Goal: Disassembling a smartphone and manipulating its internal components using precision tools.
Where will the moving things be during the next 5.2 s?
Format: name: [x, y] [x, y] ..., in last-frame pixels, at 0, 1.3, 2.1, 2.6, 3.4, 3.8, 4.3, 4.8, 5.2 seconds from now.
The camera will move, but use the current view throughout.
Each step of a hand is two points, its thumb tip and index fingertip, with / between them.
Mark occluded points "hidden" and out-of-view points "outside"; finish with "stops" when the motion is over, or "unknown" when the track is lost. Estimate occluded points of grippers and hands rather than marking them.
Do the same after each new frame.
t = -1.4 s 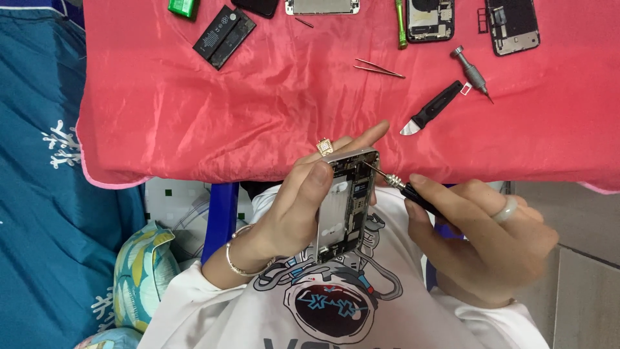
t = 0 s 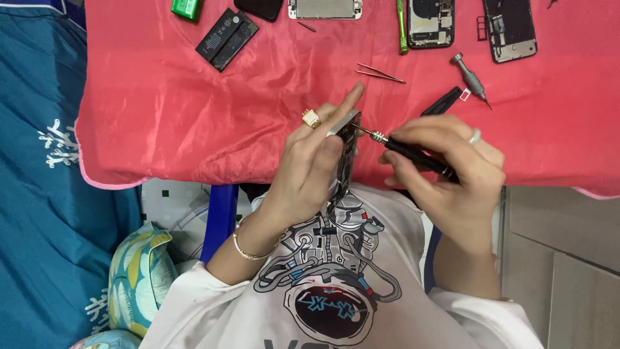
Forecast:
opened silver smartphone chassis: [344, 163] [331, 128] [330, 126] [331, 128] [332, 129] [332, 131] [330, 130] stops
black precision screwdriver: [405, 150] [377, 104] [376, 102] [377, 104] [379, 104] [381, 106] [378, 104] [380, 105] [375, 104]
left hand: [333, 138]/[356, 86] [328, 90]/[340, 61] [328, 89]/[340, 59] [331, 90]/[347, 67] [327, 91]/[343, 67] [330, 96]/[345, 70] [326, 92]/[342, 68] stops
right hand: [383, 148]/[398, 138] [365, 110]/[372, 99] [365, 108]/[371, 98] [366, 109]/[371, 99] [374, 112]/[373, 95] [378, 99]/[369, 95] [380, 103]/[371, 93] [374, 111]/[375, 90] [379, 102]/[366, 92]

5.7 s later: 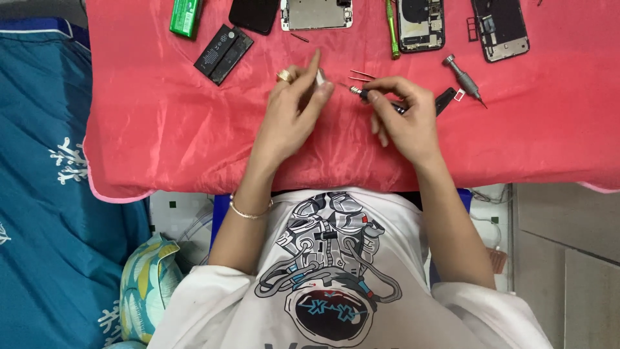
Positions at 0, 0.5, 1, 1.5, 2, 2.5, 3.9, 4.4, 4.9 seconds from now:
opened silver smartphone chassis: [312, 95] [309, 92] [279, 78] [290, 102] [299, 25] outside outside outside outside
black precision screwdriver: [372, 98] [388, 86] [387, 88] [373, 101] stops
metal tweezers: [368, 77] [368, 77] [368, 77] [366, 77] outside outside outside outside outside
left hand: [328, 85]/[318, 48] [347, 97]/[322, 57] [262, 40]/[262, 40] [259, 54]/[319, 58] outside outside outside outside outside
right hand: [371, 93]/[366, 92] [394, 80]/[388, 80] [383, 88]/[379, 80] [369, 84]/[372, 71] outside outside outside outside outside

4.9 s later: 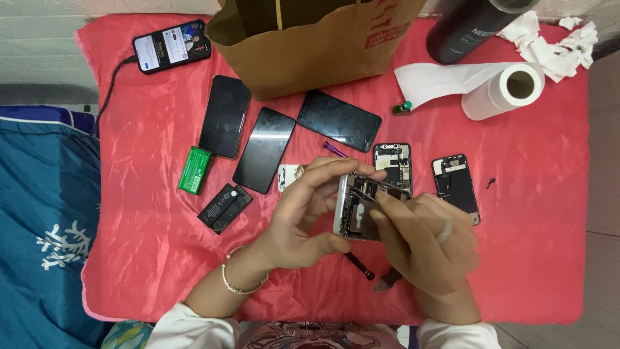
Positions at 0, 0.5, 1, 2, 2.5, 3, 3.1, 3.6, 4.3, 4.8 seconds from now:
opened silver smartphone chassis: [368, 211] [373, 210] [374, 210] [376, 212] [376, 212] [249, 181] [211, 182] [259, 229] [282, 246] [293, 244]
black precision screwdriver: [356, 262] [356, 262] [356, 262] [356, 262] [356, 262] [356, 262] [356, 262] [356, 262] [356, 262] [369, 248]
metal tweezers: [369, 199] [371, 202] [369, 203] [372, 206] [372, 207] [369, 173] [354, 159] [330, 182] [350, 222] [359, 224]
left hand: [346, 245]/[355, 165] [356, 246]/[357, 168] [354, 250]/[358, 168] [354, 255]/[359, 173] [352, 255]/[360, 174] [186, 190]/[223, 121] [144, 184]/[193, 127] [236, 198]/[274, 189] [262, 213]/[298, 206] [273, 216]/[315, 208]
right hand: [378, 209]/[378, 198] [376, 209]/[380, 197] [380, 210]/[379, 195] [378, 213]/[380, 203] [375, 215]/[379, 204] [371, 174]/[371, 170] [349, 162]/[353, 157] [327, 186]/[327, 184] [348, 224]/[349, 216] [365, 250]/[364, 242]

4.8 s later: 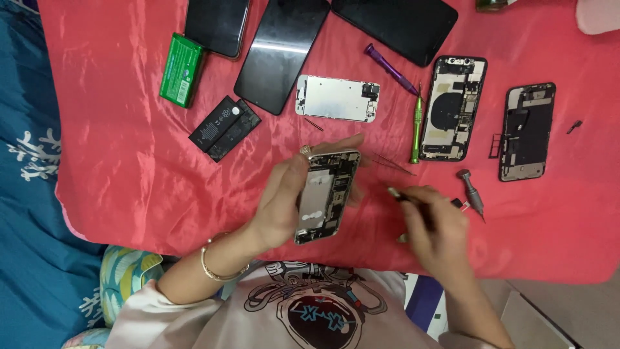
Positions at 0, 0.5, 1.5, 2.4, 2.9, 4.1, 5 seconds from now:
opened silver smartphone chassis: [325, 196] [347, 213] [364, 209] [366, 215] [371, 222] [361, 217] [358, 218]
black precision screwdriver: [407, 199] [420, 202] [403, 204] [397, 203] [391, 211] [396, 203] [392, 203]
left hand: [300, 154]/[358, 145] [329, 183]/[380, 178] [345, 203]/[382, 149] [339, 186]/[387, 151] [345, 201]/[388, 157] [344, 180]/[383, 160] [338, 189]/[378, 158]
right hand: [404, 201]/[404, 192] [420, 203]/[429, 192] [410, 213]/[421, 197] [417, 235]/[411, 216] [411, 232]/[406, 229] [416, 221]/[421, 196] [417, 222]/[415, 212]

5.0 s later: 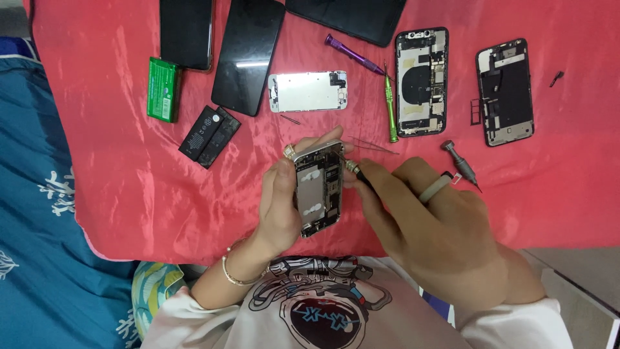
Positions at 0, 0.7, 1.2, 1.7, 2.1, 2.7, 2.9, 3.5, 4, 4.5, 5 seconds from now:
opened silver smartphone chassis: [319, 189] [324, 188] [326, 189] [331, 193] [330, 191] [324, 197] [325, 197] [325, 196] [326, 197] [328, 194] [330, 193]
black precision screwdriver: [360, 175] [366, 176] [366, 174] [364, 183] [367, 183] [356, 196] [355, 197] [356, 195] [358, 188] [364, 176] [361, 173]
left hand: [287, 160]/[335, 132] [297, 183]/[336, 138] [288, 169]/[340, 134] [295, 175]/[340, 136] [297, 185]/[339, 141] [281, 191]/[328, 144] [286, 195]/[329, 145] [287, 190]/[333, 144] [295, 196]/[336, 146] [294, 174]/[339, 140] [297, 173]/[339, 136]
right hand: [370, 182]/[366, 173] [363, 189]/[372, 166] [382, 183]/[364, 174] [355, 195]/[373, 177] [359, 194]/[377, 184] [367, 208]/[366, 211] [366, 209]/[369, 210] [356, 206]/[372, 193] [365, 202]/[369, 184] [360, 184]/[372, 164] [378, 184]/[375, 168]

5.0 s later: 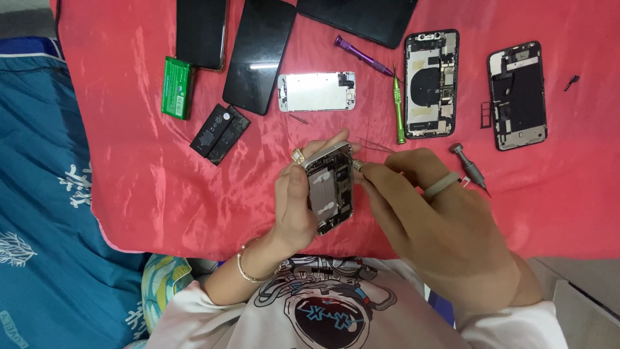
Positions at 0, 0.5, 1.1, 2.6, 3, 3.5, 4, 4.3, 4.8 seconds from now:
opened silver smartphone chassis: [330, 189] [327, 188] [328, 186] [328, 183] [328, 183] [329, 182] [328, 183] [328, 183] [317, 181]
black precision screwdriver: [361, 170] [365, 175] [365, 176] [372, 180] [369, 179] [371, 182] [364, 176] [365, 176] [398, 193]
left hand: [298, 168]/[342, 134] [296, 170]/[338, 135] [297, 171]/[337, 134] [296, 172]/[336, 131] [297, 171]/[334, 131] [297, 172]/[337, 131] [296, 172]/[336, 131] [294, 172]/[334, 132] [279, 167]/[325, 124]
right hand: [378, 182]/[375, 165] [374, 188]/[368, 172] [381, 190]/[367, 173] [360, 194]/[366, 167] [370, 188]/[365, 169] [365, 189]/[365, 171] [375, 191]/[365, 180] [375, 189]/[365, 184] [383, 191]/[395, 180]

